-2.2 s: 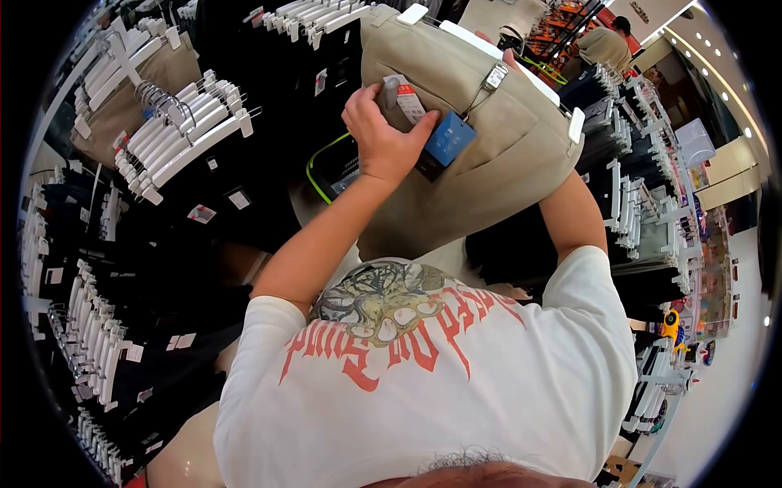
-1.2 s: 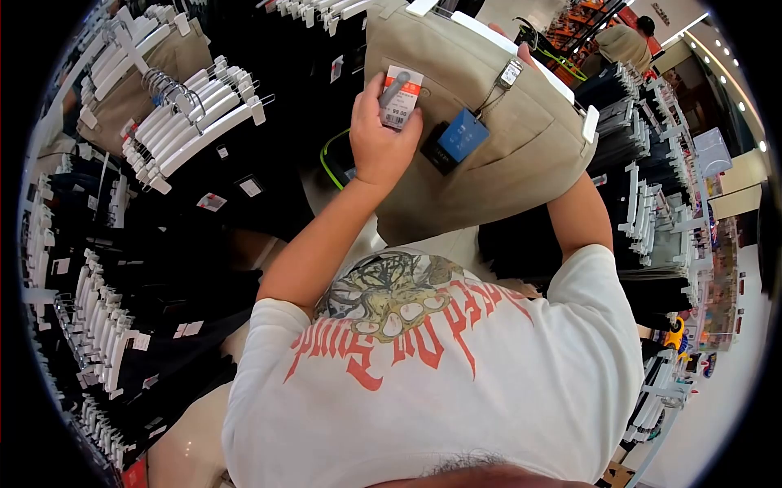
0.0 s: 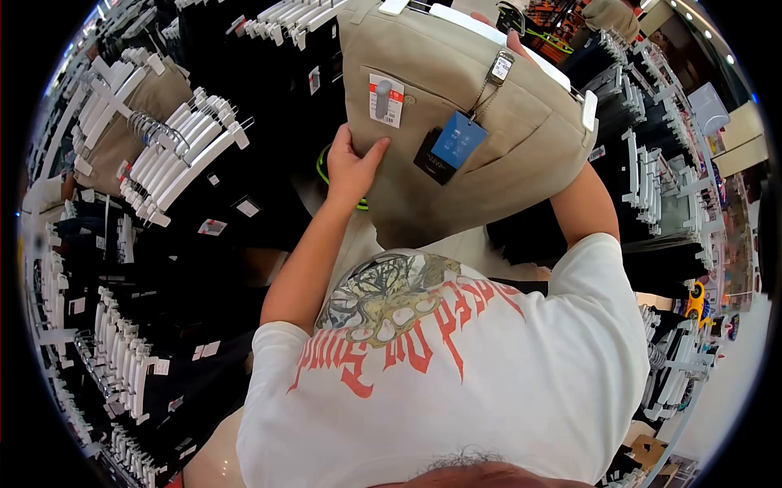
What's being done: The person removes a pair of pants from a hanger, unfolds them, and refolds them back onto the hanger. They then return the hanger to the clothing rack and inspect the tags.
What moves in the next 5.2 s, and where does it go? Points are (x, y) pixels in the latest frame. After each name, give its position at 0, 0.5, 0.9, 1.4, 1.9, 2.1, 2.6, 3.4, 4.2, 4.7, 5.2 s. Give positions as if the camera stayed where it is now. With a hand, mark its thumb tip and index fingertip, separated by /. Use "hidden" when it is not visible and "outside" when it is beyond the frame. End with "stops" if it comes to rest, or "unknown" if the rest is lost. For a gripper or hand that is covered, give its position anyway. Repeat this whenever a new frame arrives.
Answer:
khaki pants on white clip hanger: (462, 122) (468, 127) (452, 127) (443, 130) (442, 132) (441, 133) (448, 137) (440, 150) (474, 169) (467, 174) (443, 173)
left hand: (386, 140)/(370, 122) (355, 160)/(368, 153) (345, 160)/(346, 144) (403, 135)/(412, 110) (403, 140)/(403, 137) (401, 136)/(401, 137) (410, 144)/(402, 141) (417, 135)/(402, 102) (461, 168)/(470, 151) (448, 177)/(457, 159) (436, 184)/(449, 171)

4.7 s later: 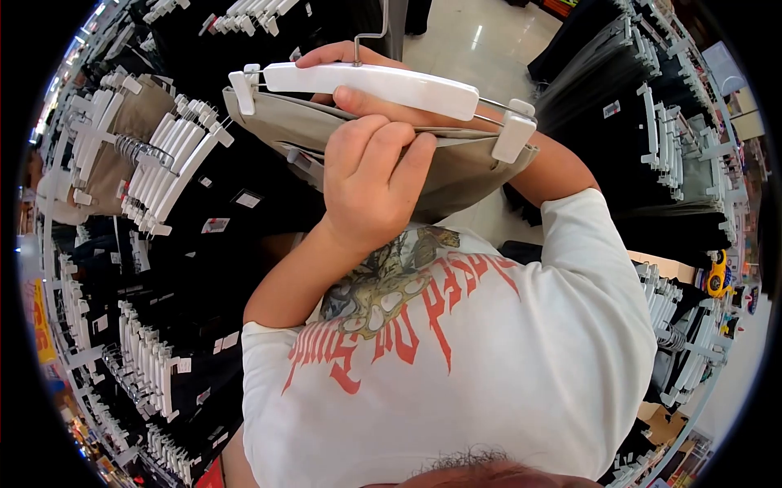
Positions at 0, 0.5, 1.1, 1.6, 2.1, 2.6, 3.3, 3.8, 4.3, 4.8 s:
khaki pants on white clip hanger: (434, 152) (412, 153) (398, 122) (422, 108) (414, 111) (407, 110) (408, 109) (400, 115) stops
left hand: (415, 158)/(421, 136) (406, 165)/(416, 150) (309, 129)/(307, 103) (336, 177)/(353, 165) (339, 185)/(352, 170) (342, 219)/(359, 183) (350, 210)/(351, 179) (341, 217)/(345, 186) (340, 224)/(341, 188) (339, 228)/(341, 192)
right hand: (336, 101)/(305, 71) (348, 100)/(335, 59) (461, 22)/(397, 24) outside outside outside/(338, 4) outside/(325, 11) outside/(319, 16) (343, 2)/(312, 20) (338, 5)/(309, 24)

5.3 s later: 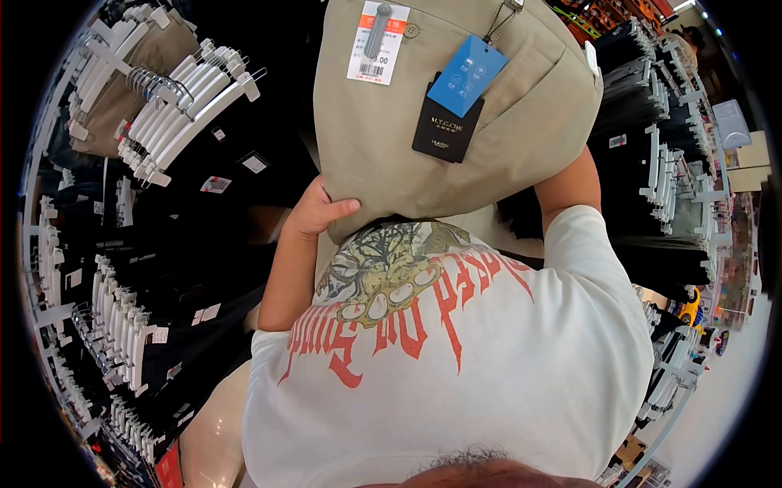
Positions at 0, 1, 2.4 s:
khaki pants on white clip hanger: (446, 110) (381, 140) (501, 40)
left hand: (358, 205)/(366, 171) (308, 238)/(321, 200) (414, 136)/(406, 127)
right hand: outside (327, 15)/(308, 29) outside

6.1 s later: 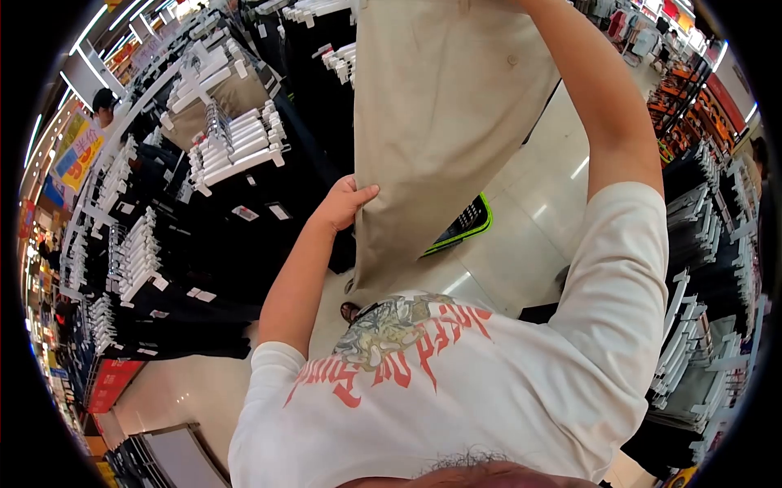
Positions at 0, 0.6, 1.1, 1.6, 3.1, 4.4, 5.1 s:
khaki pants on white clip hanger: hidden hidden (474, 179) (388, 271) (360, 355) (270, 324) (197, 286)

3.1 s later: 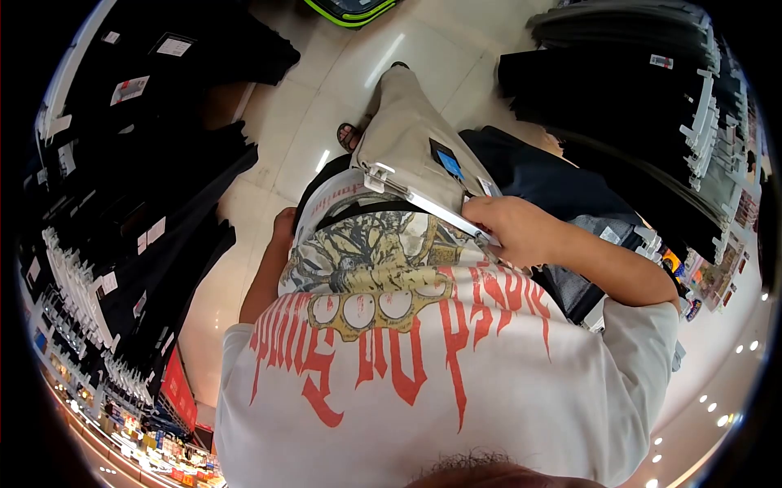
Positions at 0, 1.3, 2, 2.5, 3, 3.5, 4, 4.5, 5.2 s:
khaki pants on white clip hanger: (418, 152) (265, 221) (110, 272) (38, 228) (92, 221) (118, 210) (111, 181) (204, 54) hidden
left hand: (296, 212)/(301, 210) (185, 247)/(132, 219) (116, 275)/(94, 283) (48, 264)/(47, 268) (100, 293)/(109, 291) (134, 237)/(141, 230) (115, 200)/(150, 169) (255, 88)/(313, 75) (217, 75)/(223, 63)
right hand: (488, 248)/(480, 228) (387, 179)/(379, 132) (96, 238)/(93, 200) unknown

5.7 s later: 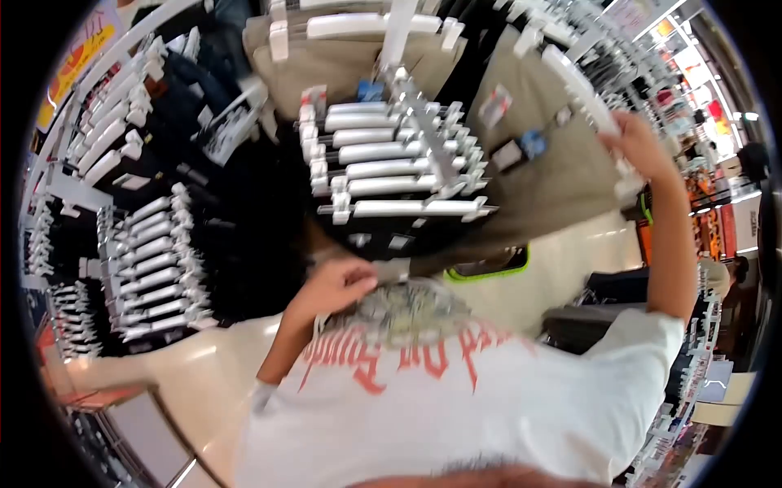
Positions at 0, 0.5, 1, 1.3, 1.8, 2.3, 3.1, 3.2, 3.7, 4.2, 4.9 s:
khaki pants on white clip hanger: (544, 152) (516, 72) (487, 39) (432, 17) (365, 12) (363, 10) (349, 6) stops
left hand: (371, 307)/(371, 298) (361, 243)/(364, 232) (387, 234)/(387, 226) (387, 253)/(389, 246) (387, 265)/(387, 260) (385, 265)/(386, 262) (377, 272)/(378, 271) (376, 274)/(377, 274) (376, 265)/(374, 265) (374, 269)/(373, 270) (367, 270)/(366, 270)
right hand: (603, 137)/(600, 134) (554, 53)/(553, 53) (501, 0)/outside (438, 4)/(432, 2) (397, 12)/(395, 7) (395, 3)/outside outside outside (413, 111)/(404, 103) (443, 67)/(447, 60) (385, 88)/(375, 81)

